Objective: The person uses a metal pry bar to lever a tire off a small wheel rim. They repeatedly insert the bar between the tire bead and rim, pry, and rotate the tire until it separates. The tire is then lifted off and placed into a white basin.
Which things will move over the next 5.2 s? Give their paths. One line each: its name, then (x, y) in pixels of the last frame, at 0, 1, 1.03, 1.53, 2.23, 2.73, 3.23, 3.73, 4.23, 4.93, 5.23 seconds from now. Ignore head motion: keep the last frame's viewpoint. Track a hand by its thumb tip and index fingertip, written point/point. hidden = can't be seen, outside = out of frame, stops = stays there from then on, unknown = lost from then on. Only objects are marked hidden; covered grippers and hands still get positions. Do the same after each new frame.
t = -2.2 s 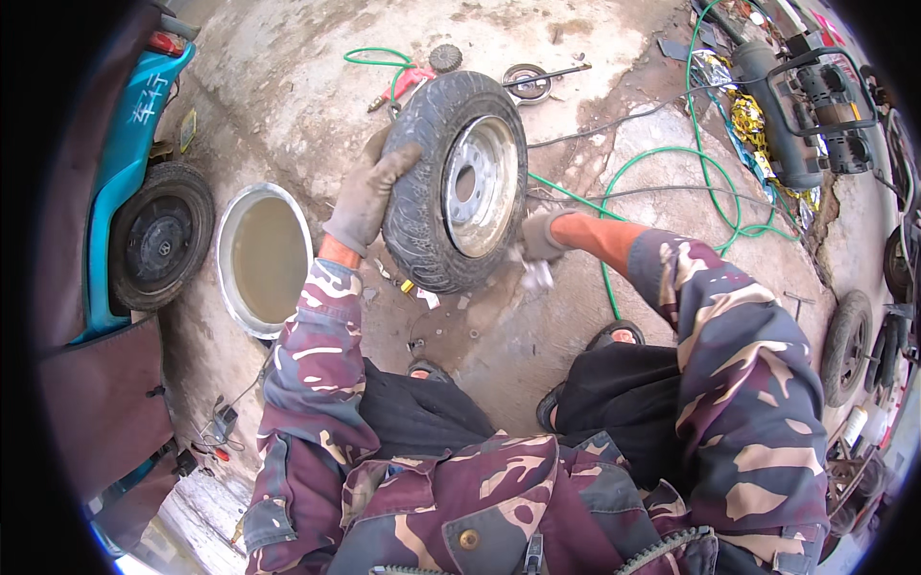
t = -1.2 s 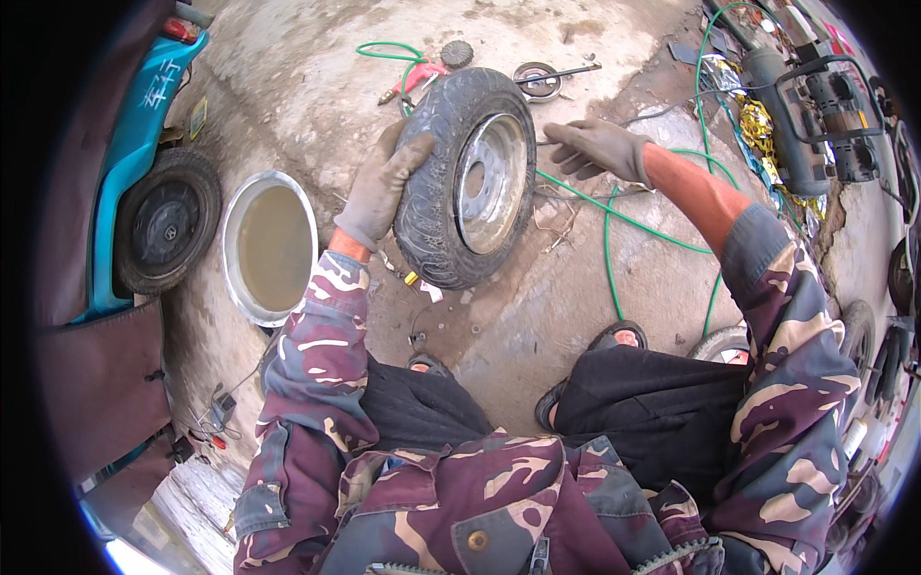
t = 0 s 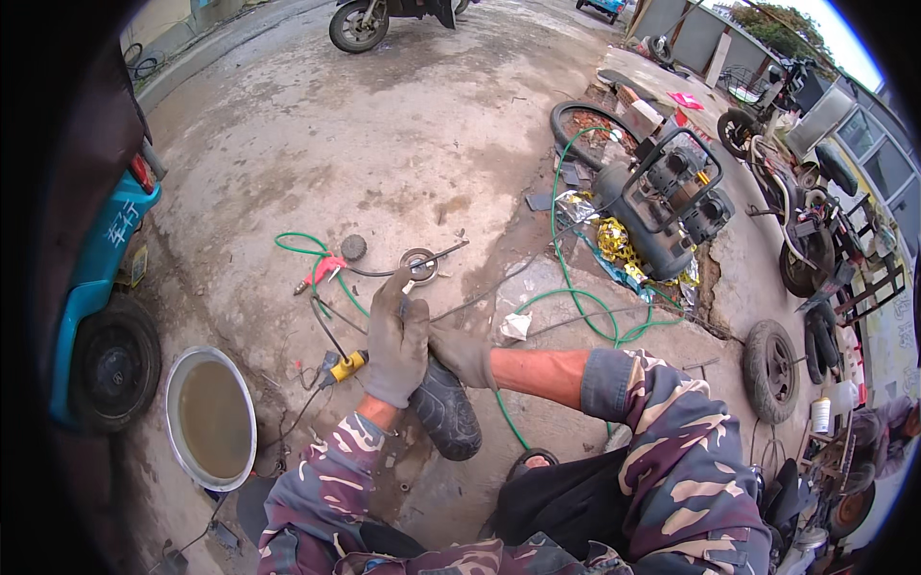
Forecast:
small wheel with black tire: (439, 395) (277, 413) (257, 410) (189, 423) (180, 431) (188, 442) (182, 419) stops
left hand: (423, 305)/(400, 272) (271, 435)/(245, 363) (244, 432)/(214, 365) (164, 416)/(135, 404) (141, 419)/(134, 431) (148, 451)/(152, 461) (161, 437)/(144, 442) (184, 457)/(154, 456) (157, 414)/(129, 407) (189, 458)/(157, 465) (157, 428)/(130, 424)
right hand: (408, 342)/(402, 345) (341, 341)/(335, 318) (345, 319)/(342, 305) (390, 366)/(389, 365) (390, 356)/(392, 360) (392, 353)/(394, 356) (391, 351)/(393, 354) (398, 354)/(400, 358) (403, 354)/(406, 357) (396, 356)/(400, 358) (393, 359)/(397, 360)

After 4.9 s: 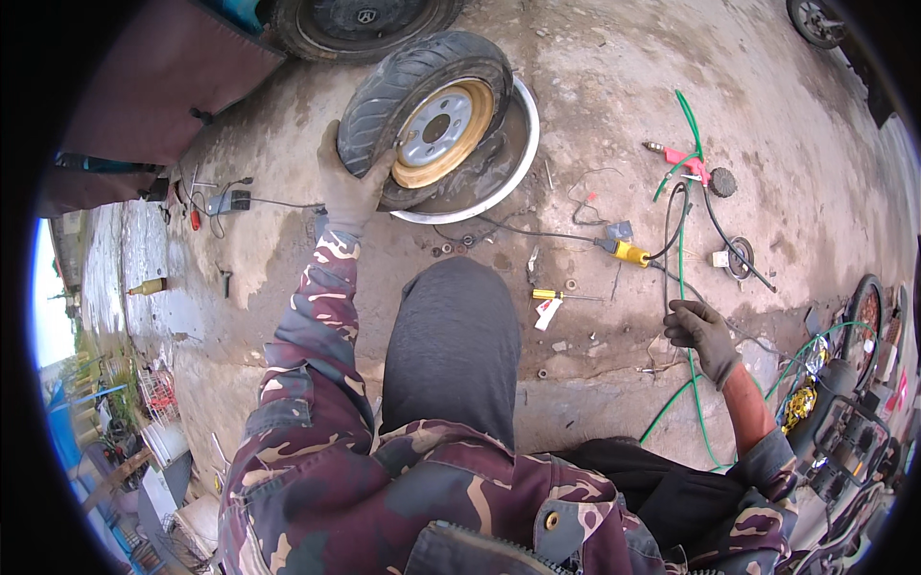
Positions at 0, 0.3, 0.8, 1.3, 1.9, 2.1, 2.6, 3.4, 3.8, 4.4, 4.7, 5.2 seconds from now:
small wheel with black tire: (427, 124) (425, 115) (398, 120) (436, 123) (434, 115) (421, 125) (438, 122) (414, 117) (421, 113) (418, 125) (451, 119) (444, 113)
left hand: (392, 155)/(337, 126) (387, 97)/(345, 64) (351, 107)/(315, 84) (394, 147)/(335, 114) (419, 63)/(390, 38) (384, 109)/(345, 71) (398, 147)/(349, 111) (372, 128)/(322, 102) (375, 122)/(327, 101) (399, 105)/(359, 61) (422, 133)/(376, 86) (432, 82)/(394, 33)

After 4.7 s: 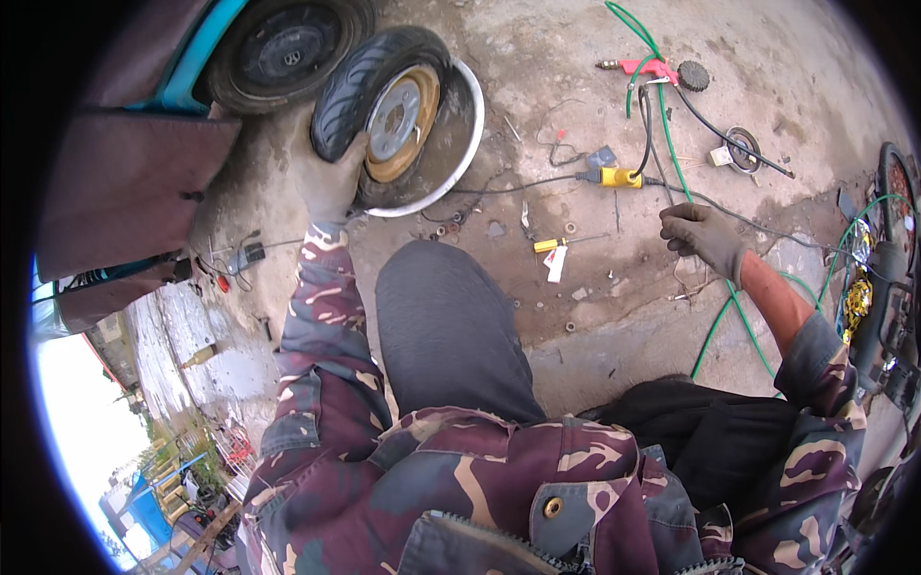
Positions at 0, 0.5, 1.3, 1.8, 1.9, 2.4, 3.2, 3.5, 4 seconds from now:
small wheel with black tire: (384, 115) (379, 112) (362, 128) (379, 109) (379, 107) (368, 117) (377, 109) (369, 126) (354, 131)
left hand: (362, 137)/(308, 116) (353, 92)/(308, 67) (346, 149)/(288, 138) (368, 56)/(325, 47) (378, 48)/(340, 44) (341, 130)/(293, 117) (355, 76)/(312, 56) (335, 117)/(296, 97) (347, 164)/(292, 163)
right hand: (666, 221)/(663, 219) (673, 229)/(670, 228) (673, 227)/(670, 225) (677, 228)/(674, 227) (678, 226)/(675, 226) (685, 229)/(682, 228) stops

